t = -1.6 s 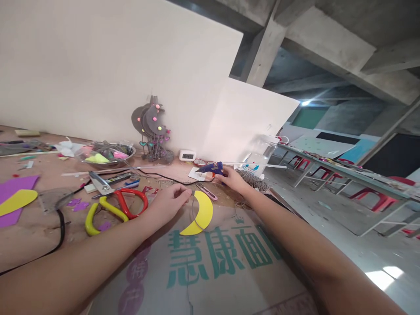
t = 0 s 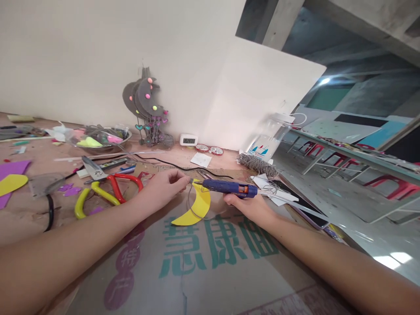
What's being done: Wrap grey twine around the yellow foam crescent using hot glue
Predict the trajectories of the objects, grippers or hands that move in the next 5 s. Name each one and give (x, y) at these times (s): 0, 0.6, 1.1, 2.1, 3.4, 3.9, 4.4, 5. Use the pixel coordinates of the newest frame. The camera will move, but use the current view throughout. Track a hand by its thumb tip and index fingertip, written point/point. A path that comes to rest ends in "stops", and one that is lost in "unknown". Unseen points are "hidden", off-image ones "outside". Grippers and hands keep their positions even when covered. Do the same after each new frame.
yellow foam crescent with grey twine: (200, 206) (200, 206) (200, 206) (200, 206) (201, 206) (202, 205) (202, 204) (197, 191)
blue hot glue gun: (229, 188) (227, 190) (228, 190) (228, 188) (235, 179) (226, 147) (214, 152) (215, 152)
left hand: (191, 179)/(184, 187) (190, 180)/(184, 187) (191, 179)/(184, 187) (190, 179)/(185, 187) (191, 180)/(186, 188) (191, 179)/(187, 187) (191, 178)/(187, 187) (183, 168)/(180, 178)
right hand: (222, 195)/(227, 198) (220, 198)/(224, 198) (220, 198)/(224, 197) (221, 196)/(224, 196) (229, 183)/(230, 196) (223, 153)/(224, 155) (213, 158)/(218, 158) (204, 214)/(213, 204)

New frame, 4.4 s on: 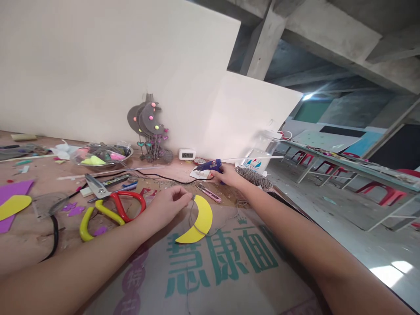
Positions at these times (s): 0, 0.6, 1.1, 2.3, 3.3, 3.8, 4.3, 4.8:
yellow foam crescent with grey twine: (203, 220) (198, 207) (198, 222) (201, 235) (204, 236) (206, 242) (208, 246) (208, 222)
left hand: (192, 194)/(188, 203) (185, 184)/(181, 194) (191, 193)/(187, 201) (195, 203)/(191, 209) (198, 206)/(193, 212) (199, 209)/(195, 216) (201, 212)/(196, 219) (193, 195)/(190, 204)
right hand: (211, 172)/(215, 172) (206, 229)/(214, 219) (211, 220)/(204, 220) (199, 211)/(192, 214) (213, 195)/(211, 200) (210, 197)/(209, 200) (210, 198)/(208, 201) (216, 194)/(217, 203)

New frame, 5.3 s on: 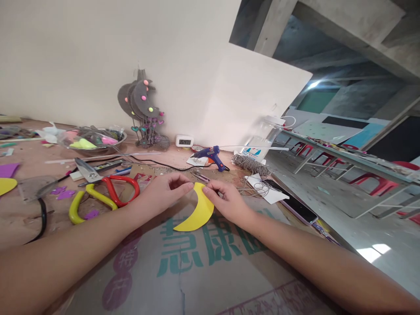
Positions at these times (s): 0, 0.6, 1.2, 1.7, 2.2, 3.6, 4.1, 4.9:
small pink thread snips: (201, 177) (201, 177) (201, 179) (228, 156) (208, 184) (203, 187) stops
right hand: (204, 188)/(212, 200) (207, 184)/(209, 196) (210, 183)/(203, 174) (229, 158)/(227, 161) (212, 190)/(205, 181) stops

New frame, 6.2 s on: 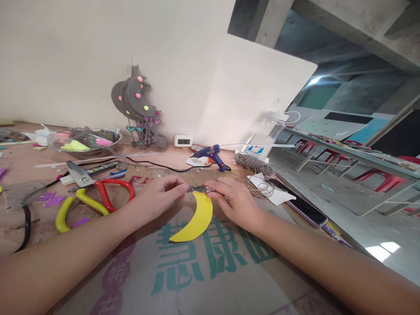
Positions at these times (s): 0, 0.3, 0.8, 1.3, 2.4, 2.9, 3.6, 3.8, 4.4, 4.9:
yellow foam crescent with grey twine: (202, 216) (202, 216) (203, 215) (199, 211) (207, 210) (203, 201) (204, 200) (207, 199) (207, 213) (206, 217)
small pink thread snips: (204, 189) (204, 189) (204, 191) (197, 196) (201, 192) (193, 216) (189, 235) (196, 224) (218, 187) (207, 193)
left hand: (188, 186)/(184, 196) (189, 186)/(185, 196) (189, 184)/(183, 195) (189, 180)/(187, 188) (187, 189)/(191, 186) (189, 188)/(188, 195) (188, 185)/(189, 192) (189, 186)/(186, 196) (188, 186)/(188, 194) (189, 186)/(184, 196)
right hand: (210, 193)/(204, 186) (211, 193)/(204, 186) (211, 197)/(204, 186) (208, 200)/(199, 189) (207, 198)/(202, 189) (204, 214)/(199, 212) (202, 226)/(196, 228) (207, 217)/(198, 220) (207, 191)/(221, 197) (207, 203)/(205, 190)

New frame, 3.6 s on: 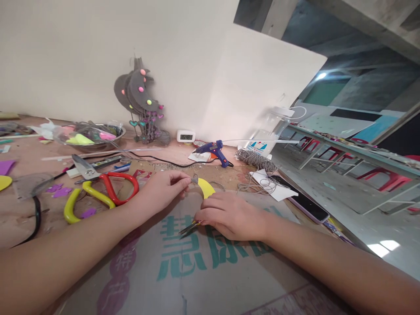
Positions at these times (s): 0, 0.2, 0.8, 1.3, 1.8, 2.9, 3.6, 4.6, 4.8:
yellow foam crescent with grey twine: (207, 194) (210, 193) (210, 207) (209, 210) stops
small pink thread snips: (192, 227) (199, 217) (221, 182) (210, 188) (211, 184) stops
right hand: (205, 219)/(199, 221) (211, 211)/(202, 213) (210, 185)/(224, 192) (211, 197)/(209, 184) (213, 191)/(207, 177) (213, 187)/(206, 181) stops

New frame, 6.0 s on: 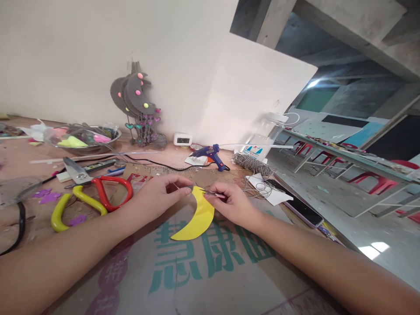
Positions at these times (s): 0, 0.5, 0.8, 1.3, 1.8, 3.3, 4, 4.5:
yellow foam crescent with grey twine: (203, 216) (204, 216) (204, 217) (204, 213) (204, 214) (208, 224) (209, 221) (206, 224)
small pink thread snips: (215, 194) (215, 193) (215, 193) (216, 191) (216, 191) (225, 192) (220, 193) (215, 195)
left hand: (191, 189)/(191, 187) (187, 185)/(191, 188) (189, 187)/(186, 196) (190, 187)/(187, 195) (190, 186)/(188, 195) (193, 191)/(193, 188) (195, 191)/(192, 197) (195, 193)/(190, 202)
right hand: (206, 196)/(208, 201) (207, 196)/(212, 202) (207, 196)/(210, 202) (207, 194)/(213, 200) (208, 194)/(212, 200) (213, 190)/(220, 199) (209, 194)/(212, 202) (204, 196)/(208, 202)

